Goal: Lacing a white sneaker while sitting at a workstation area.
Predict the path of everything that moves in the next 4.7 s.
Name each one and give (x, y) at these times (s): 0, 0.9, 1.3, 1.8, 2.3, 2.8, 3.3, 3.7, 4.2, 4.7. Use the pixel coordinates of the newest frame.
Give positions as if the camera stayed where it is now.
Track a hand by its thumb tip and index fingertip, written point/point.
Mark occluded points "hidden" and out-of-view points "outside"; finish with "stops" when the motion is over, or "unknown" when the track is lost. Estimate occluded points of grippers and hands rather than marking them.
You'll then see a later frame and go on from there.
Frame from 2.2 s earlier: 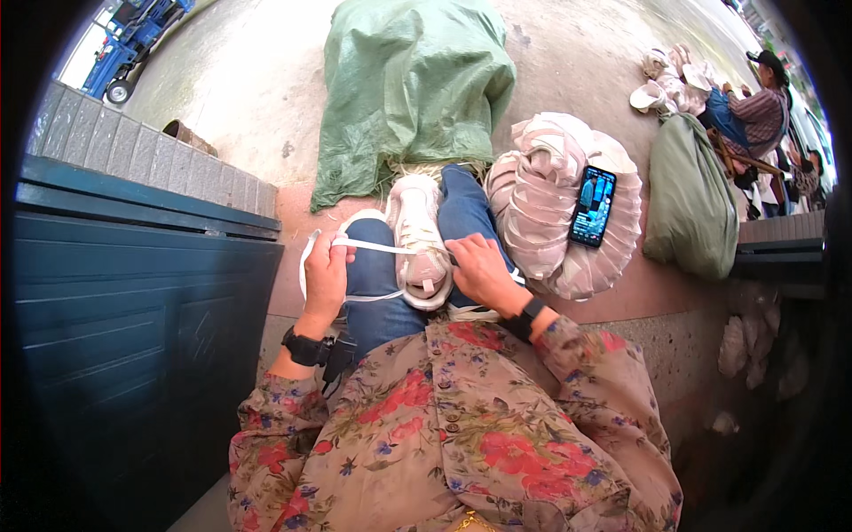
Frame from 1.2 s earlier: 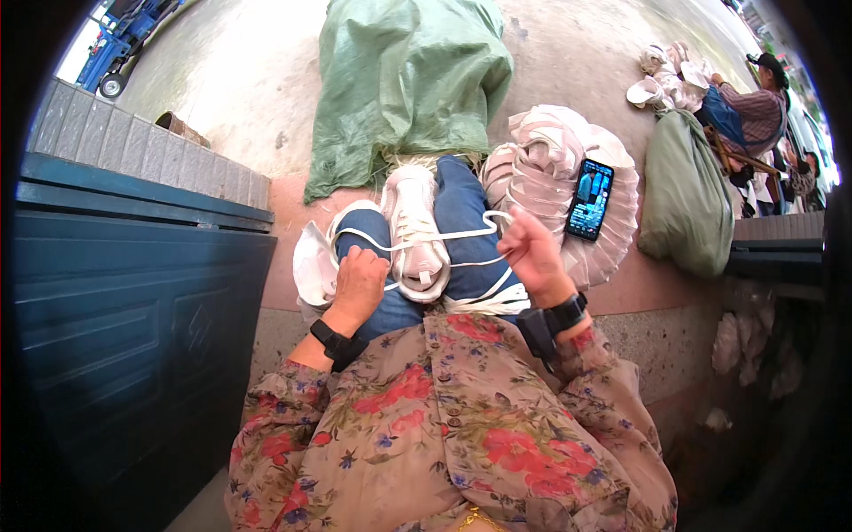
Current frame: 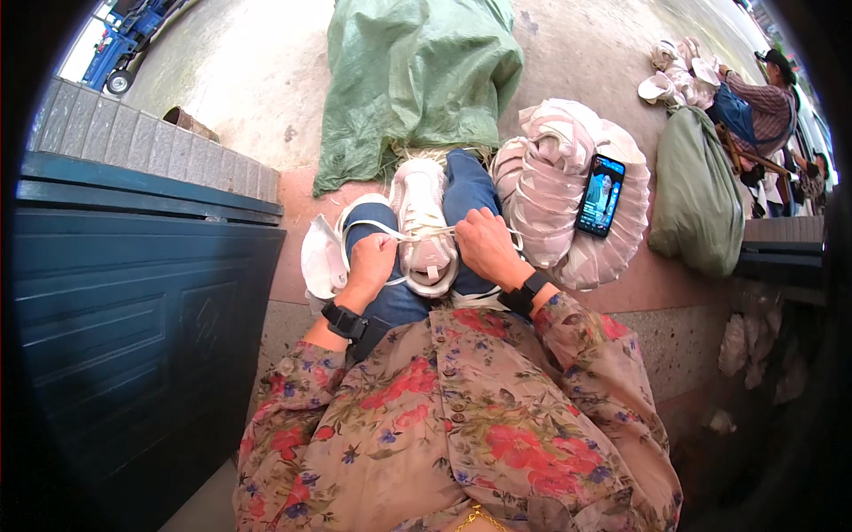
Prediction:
white shoelace: (423, 233) (424, 229) (423, 232) (425, 230) (462, 217) (439, 212) (451, 243) (449, 238) (451, 258) (440, 238)
left hand: (393, 242)/(391, 249) (401, 236)/(398, 237) (410, 250)/(400, 246) (408, 245)/(403, 236) (442, 218)/(456, 193) (436, 177)/(425, 158) (476, 210)/(470, 184) (466, 194)/(456, 173) (467, 219)/(464, 201) (390, 229)/(405, 219)
right hand: (463, 235)/(467, 238) (457, 240)/(455, 239) (453, 248)/(453, 244) (456, 242)/(455, 238) (450, 245)/(450, 239) (444, 248)/(446, 247) (616, 163)/(618, 164) (461, 264)/(461, 240) (465, 315)/(452, 312) (510, 322)/(490, 318)

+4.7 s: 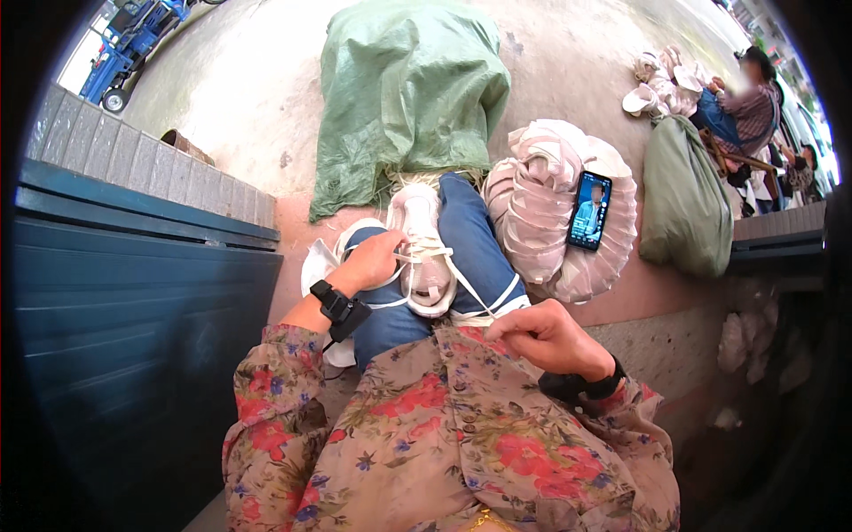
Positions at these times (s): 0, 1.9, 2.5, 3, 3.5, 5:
white shoelace: (439, 258) (407, 256) (450, 246) (447, 217) (424, 254) (418, 256)
left hand: (390, 252)/(404, 242) (359, 254)/(357, 245) (395, 263)/(394, 260) (457, 275)/(461, 260) (287, 226)/(299, 234) (395, 273)/(394, 275)
right hand: (511, 334)/(492, 331) (427, 275)/(425, 278) (600, 202)/(580, 200) (523, 153)/(495, 163) (504, 234)/(500, 225) (450, 264)/(458, 267)

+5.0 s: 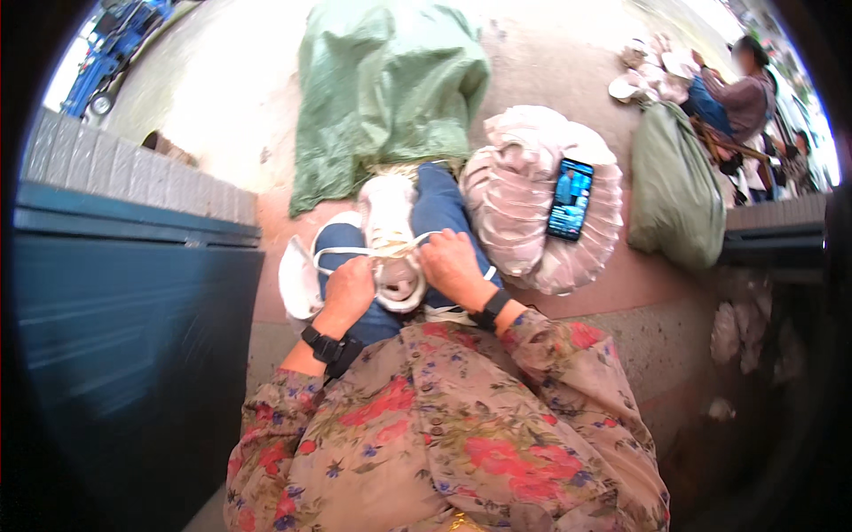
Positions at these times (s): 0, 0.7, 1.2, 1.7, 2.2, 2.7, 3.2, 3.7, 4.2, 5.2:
white shoelace: (393, 250) (395, 244) (391, 245) (389, 223) (391, 249) stops
white and pink sneaker upper: (298, 278) (298, 278) (298, 278) (298, 278) (298, 278) (305, 271) (286, 275) (268, 308) (245, 299) (257, 285)
stack of white sneaker uppers: hidden hidden hidden hidden hidden hidden (306, 310) (265, 290) (237, 318) (296, 317)
left hand: (368, 268)/(368, 270) (372, 269)/(372, 263) (379, 272)/(378, 271) (393, 208)/(397, 213) (285, 285)/(272, 280) (300, 280)/(294, 283) (271, 280)/(267, 284) (271, 289)/(269, 304) (320, 307)/(310, 312) (299, 296)/(289, 282)
right hand: (424, 258)/(432, 261) (427, 259)/(431, 252) (421, 262)/(419, 259) (395, 194)/(398, 200) (472, 293)/(471, 289) (454, 312)/(459, 313) (446, 294)/(450, 289) (330, 288)/(329, 295) (316, 269)/(327, 286) (295, 268)/(300, 267)

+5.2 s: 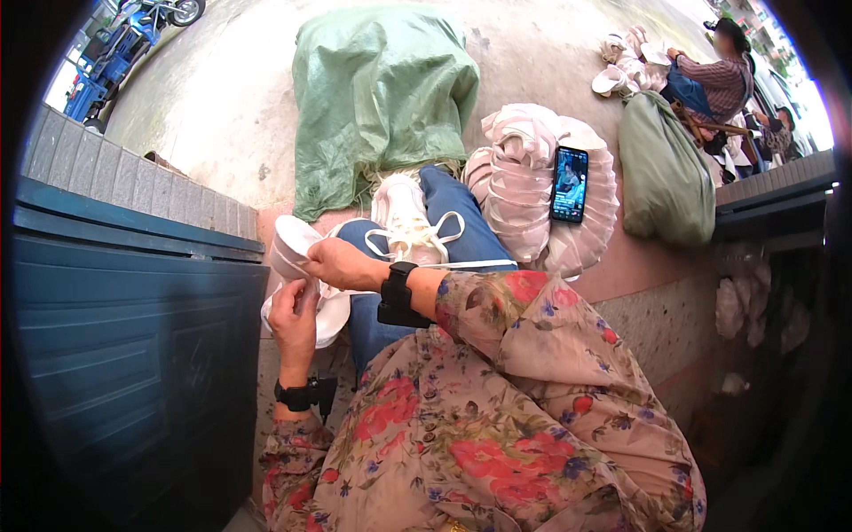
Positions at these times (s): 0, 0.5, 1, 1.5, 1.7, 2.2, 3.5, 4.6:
white and pink sneaker upper: (297, 253) (324, 271) (343, 266) (411, 247) (420, 238) (399, 241) (402, 236) (411, 243)
white shoelace: hidden hidden hidden hidden hidden hidden (435, 249) (433, 227)
stack of white sneaker uppers: (317, 315) (272, 305) (274, 299) (307, 269) stops
left hand: (315, 297)/(304, 285) (225, 333)/(212, 313) (308, 285)/(320, 285) (356, 302)/(348, 279) (407, 319)/(407, 292) (380, 299)/(374, 285) (424, 303)/(435, 274) (396, 255)/(385, 256)
right hand: (309, 269)/(314, 269) (340, 258)/(345, 262) (382, 246)/(381, 259) (443, 193)/(425, 190) (441, 185)/(427, 185) (502, 245)/(495, 246) (435, 265)/(439, 255) (447, 224)/(444, 198)

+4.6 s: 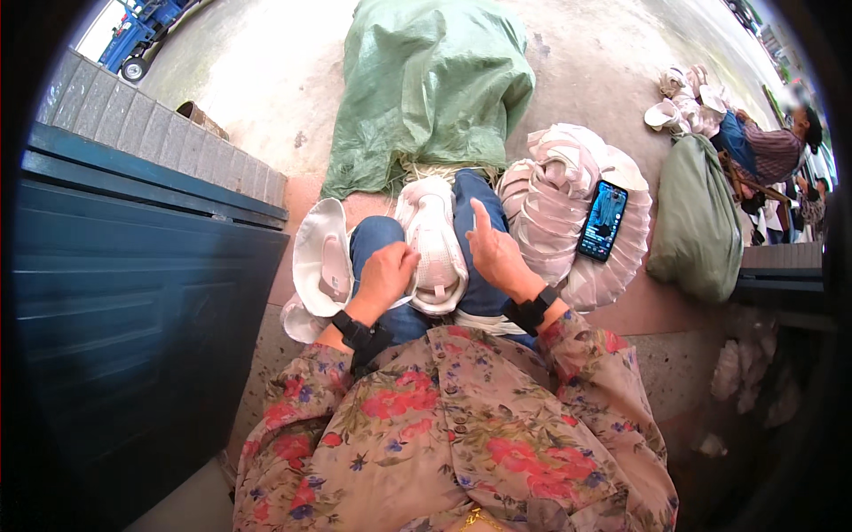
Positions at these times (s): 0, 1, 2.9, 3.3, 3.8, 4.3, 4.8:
white shoelace: (459, 237) (434, 226) (481, 235) (393, 212) (443, 221) (429, 227) (443, 219)
left hand: (416, 257)/(406, 255) (429, 228)/(422, 226) (418, 224)/(415, 218) (294, 199)/(295, 197) (69, 248)/(72, 239) (368, 232)/(371, 225) (435, 225)/(440, 230)
right hand: (474, 236)/(476, 210) (448, 228)/(449, 228) (431, 224)/(425, 208) (459, 245)/(460, 233) (739, 274)/(737, 262) (548, 242)/(540, 240) (456, 230)/(454, 230)

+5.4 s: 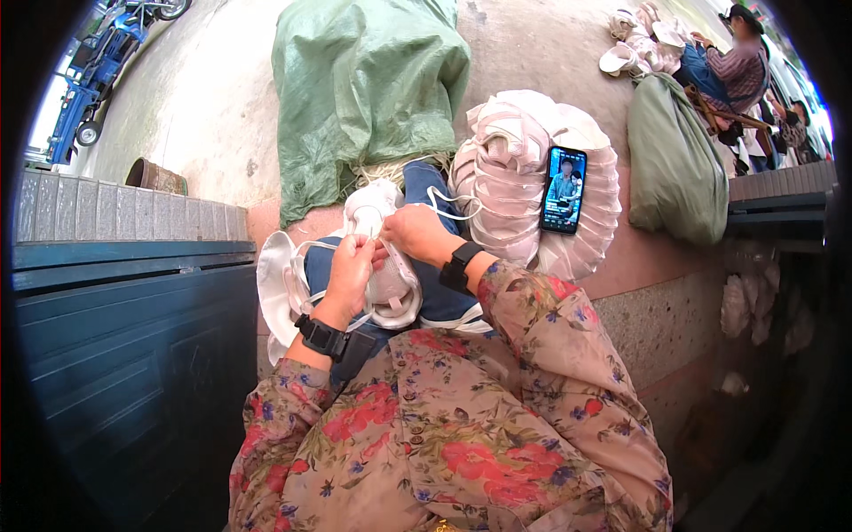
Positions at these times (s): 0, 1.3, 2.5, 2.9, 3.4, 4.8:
white shoelace: (393, 229) (378, 240) (381, 239) (383, 232) stops
left hand: (371, 240)/(375, 243) (354, 250)/(354, 248) (362, 259)/(358, 257) (357, 260)/(357, 255) (362, 261)/(357, 259) (362, 256)/(361, 251)
right hand: (393, 237)/(395, 236) (399, 243)/(398, 237) (394, 245)/(393, 240) (395, 259)/(394, 255) (358, 264)/(361, 254) (379, 266)/(387, 265)

